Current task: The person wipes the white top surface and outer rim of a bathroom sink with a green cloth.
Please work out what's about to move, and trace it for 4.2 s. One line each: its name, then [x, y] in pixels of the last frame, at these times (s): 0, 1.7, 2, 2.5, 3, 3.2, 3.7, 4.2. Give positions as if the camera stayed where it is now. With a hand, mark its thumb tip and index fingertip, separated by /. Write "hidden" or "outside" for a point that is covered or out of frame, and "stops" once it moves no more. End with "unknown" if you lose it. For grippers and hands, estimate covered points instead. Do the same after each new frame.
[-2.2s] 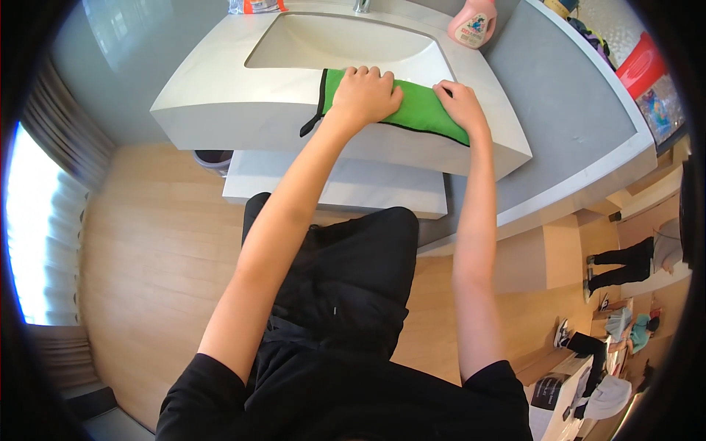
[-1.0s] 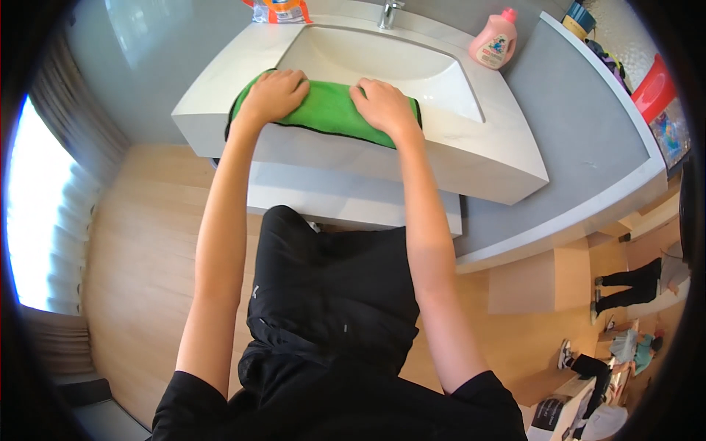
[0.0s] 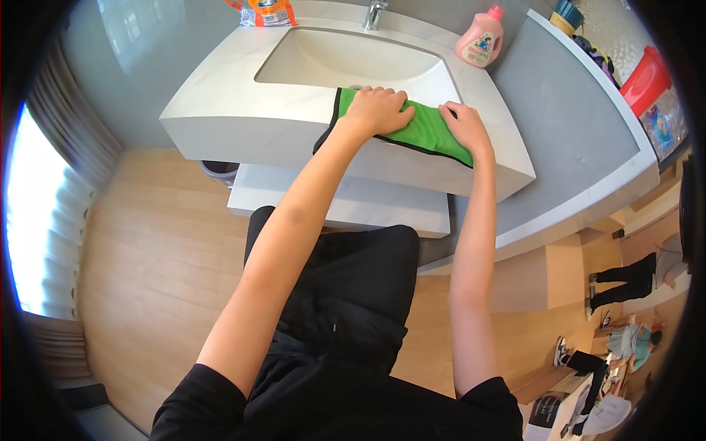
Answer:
green cloth with black trim: [409, 125] [384, 115] [414, 120] [413, 121] [376, 116] [338, 111] [316, 108] [322, 110]
left hand: [409, 108]/[395, 103] [367, 96]/[359, 96] [411, 105]/[397, 105] [407, 108]/[395, 102] [356, 97]/[349, 88] [312, 89]/[308, 84] [290, 89]/[289, 83] [299, 94]/[295, 85]
right hand: [440, 108]/[443, 113] [415, 97]/[419, 104] [442, 105]/[446, 114] [443, 106]/[446, 115] [410, 98]/[412, 107] [369, 90]/[374, 100] [345, 88]/[351, 98] [345, 92]/[354, 95]

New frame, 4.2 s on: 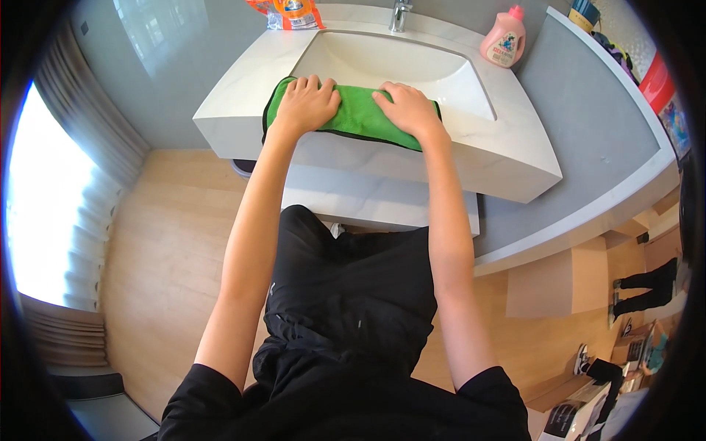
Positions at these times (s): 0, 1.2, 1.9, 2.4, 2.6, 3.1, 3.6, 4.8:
green cloth with black trim: [354, 112] [422, 125] [294, 111] [327, 112] [377, 118] [413, 114] [415, 120] [398, 123]
left hand: [331, 97]/[327, 89] [411, 119]/[409, 102] [267, 108]/[264, 91] [305, 108]/[304, 86] [359, 109]/[359, 85] [410, 95]/[393, 96] [398, 108]/[387, 100] [376, 95]/[376, 82]
right hand: [376, 95]/[384, 97] [445, 119]/[454, 105] [305, 102]/[318, 82] [343, 105]/[353, 86] [398, 108]/[407, 90] [437, 99]/[443, 103] [442, 109]/[445, 105] [417, 100]/[428, 94]

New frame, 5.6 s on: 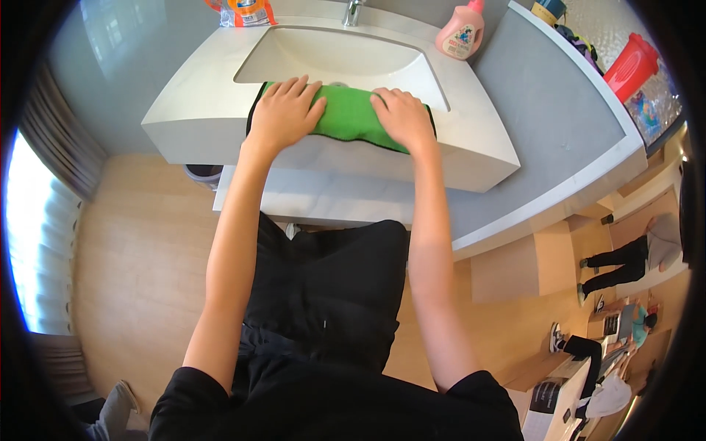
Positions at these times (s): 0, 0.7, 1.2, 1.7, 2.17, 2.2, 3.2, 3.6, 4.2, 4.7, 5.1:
green cloth with black trim: [344, 115] [341, 123] [341, 108] [340, 110] [340, 115] [340, 119] [335, 102] [336, 105] [336, 121] [335, 127] [329, 114]
left hand: [318, 102]/[315, 82] [315, 129]/[312, 105] [323, 87]/[317, 82] [315, 92]/[309, 88] [314, 121]/[310, 95] [314, 126]/[310, 99] [316, 81]/[308, 86] [308, 91]/[303, 88] [309, 134]/[306, 105] [304, 135]/[304, 111] [309, 87]/[305, 82]
right hand: [375, 98]/[378, 100] [367, 130]/[381, 109] [361, 86]/[369, 83] [371, 92]/[379, 106] [370, 116]/[383, 100] [371, 119]/[384, 102] [363, 86]/[374, 99] [367, 89]/[374, 102] [367, 130]/[380, 108] [362, 140]/[379, 116] [352, 96]/[369, 85]

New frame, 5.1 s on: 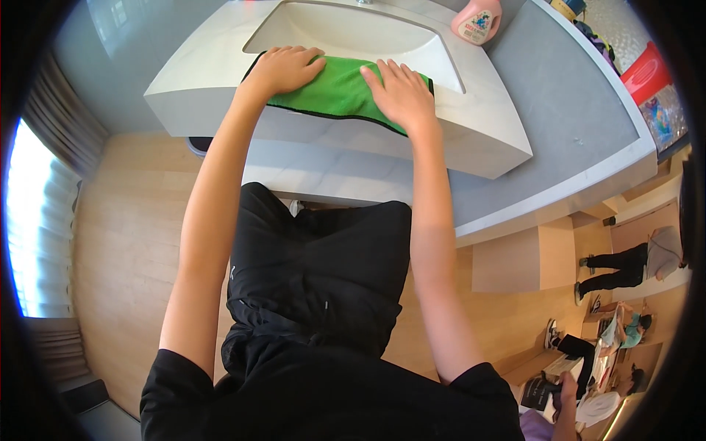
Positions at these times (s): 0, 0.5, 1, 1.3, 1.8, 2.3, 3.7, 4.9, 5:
green cloth with black trim: [340, 89] [335, 74] [344, 89] [343, 95] [342, 84] [344, 70] [381, 88] [331, 82] [309, 78]
left hand: [320, 61]/[317, 56] [318, 52]/[308, 58] [315, 77]/[314, 60] [314, 101]/[313, 75] [319, 67]/[320, 53] [324, 56]/[314, 62] [380, 78]/[373, 65] [308, 62]/[293, 60] [283, 59]/[274, 58]
right hand: [365, 72]/[383, 62] [373, 57]/[381, 68] [382, 85]/[391, 73] [380, 103]/[391, 88] [369, 70]/[383, 62] [373, 59]/[382, 72] [408, 88]/[417, 73] [360, 64]/[368, 76] [338, 59]/[346, 70]

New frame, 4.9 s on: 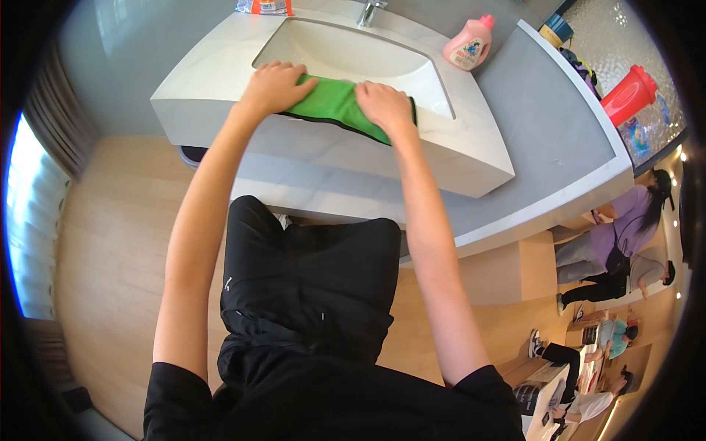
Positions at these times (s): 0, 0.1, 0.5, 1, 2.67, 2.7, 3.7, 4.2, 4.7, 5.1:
green cloth with black trim: [332, 101] [312, 97] [302, 97] [325, 104] [371, 120] [369, 119] [368, 116] [359, 130] [357, 115] [355, 102]
left hand: [313, 81]/[297, 77] [290, 76]/[280, 74] [275, 77]/[281, 67] [289, 89]/[291, 82] [349, 104]/[343, 82] [349, 98]/[342, 78] [340, 112]/[340, 93] [331, 116]/[332, 95] [341, 88]/[328, 83] [341, 75]/[332, 78]
right hand: [361, 86]/[366, 97] [341, 80]/[347, 91] [324, 80]/[332, 89] [351, 88]/[360, 92] [392, 114]/[406, 100] [390, 109]/[404, 96] [398, 109]/[401, 101] [386, 130]/[400, 116] [381, 96]/[393, 94] [383, 84]/[391, 97]

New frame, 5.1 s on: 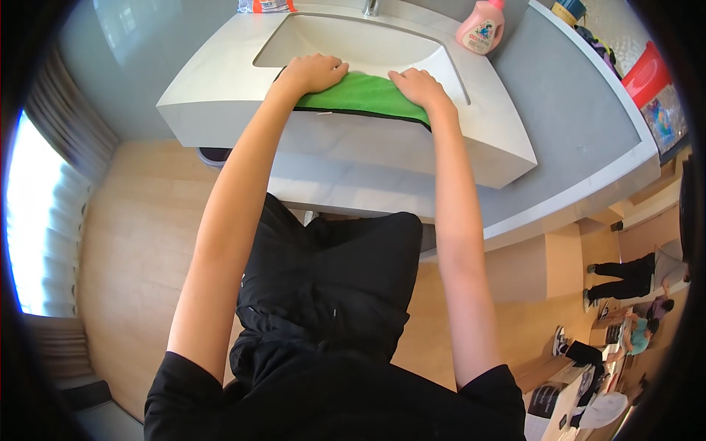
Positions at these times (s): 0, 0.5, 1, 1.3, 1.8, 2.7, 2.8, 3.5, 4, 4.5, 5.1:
green cloth with black trim: [362, 94] [367, 105] [360, 120] [363, 115] [360, 91] [358, 106] [356, 114] [358, 101] [356, 90] [355, 102] [350, 107]
left hand: [344, 67]/[337, 71] [340, 84]/[335, 76] [336, 124]/[337, 92] [340, 106]/[338, 84] [349, 68]/[334, 77] [334, 108]/[330, 83] [332, 123]/[330, 92] [342, 84]/[332, 69] [338, 76]/[326, 77] [331, 92]/[329, 74] [321, 100]/[327, 80]
right hand: [390, 74]/[401, 87] [394, 84]/[402, 96] [387, 122]/[406, 100] [386, 108]/[404, 90] [384, 69]/[398, 83] [393, 98]/[399, 86] [390, 113]/[401, 95] [376, 70]/[391, 74] [377, 69]/[388, 82] [382, 84]/[390, 81] [369, 109]/[389, 86]

